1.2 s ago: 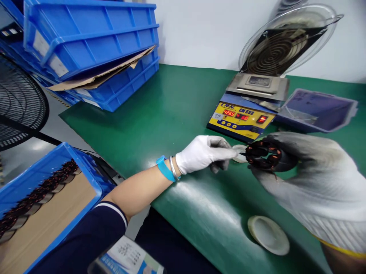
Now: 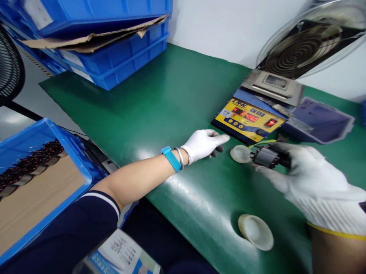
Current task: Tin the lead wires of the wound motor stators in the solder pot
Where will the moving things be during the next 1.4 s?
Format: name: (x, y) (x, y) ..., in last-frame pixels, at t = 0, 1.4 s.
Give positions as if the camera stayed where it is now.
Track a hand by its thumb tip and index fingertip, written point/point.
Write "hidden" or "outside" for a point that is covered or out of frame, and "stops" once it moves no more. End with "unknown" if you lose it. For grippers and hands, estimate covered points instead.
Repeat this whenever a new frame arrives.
left hand: (230, 137)/(221, 143) (235, 146)/(228, 146)

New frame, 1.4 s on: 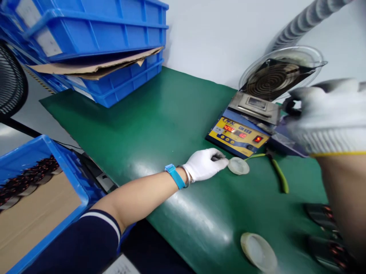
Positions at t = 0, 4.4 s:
left hand: (229, 163)/(223, 162) (275, 184)/(285, 222)

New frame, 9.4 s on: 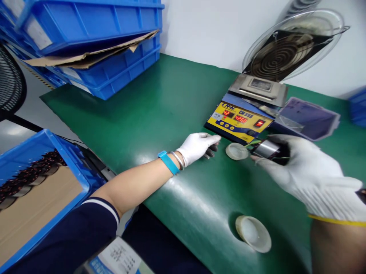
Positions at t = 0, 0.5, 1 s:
copper-wound motor stator: (271, 151) (259, 151) (296, 59)
left hand: (219, 137)/(216, 144) (220, 138)/(217, 145) (225, 145)/(223, 142)
right hand: (253, 157)/(268, 141) (254, 153)/(257, 139) (285, 71)/(303, 49)

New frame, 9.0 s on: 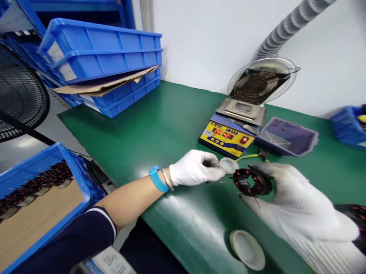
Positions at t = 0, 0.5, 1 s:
copper-wound motor stator: hidden (260, 176) (249, 169)
left hand: (227, 172)/(214, 174) (218, 153)/(209, 164) (214, 156)/(208, 164)

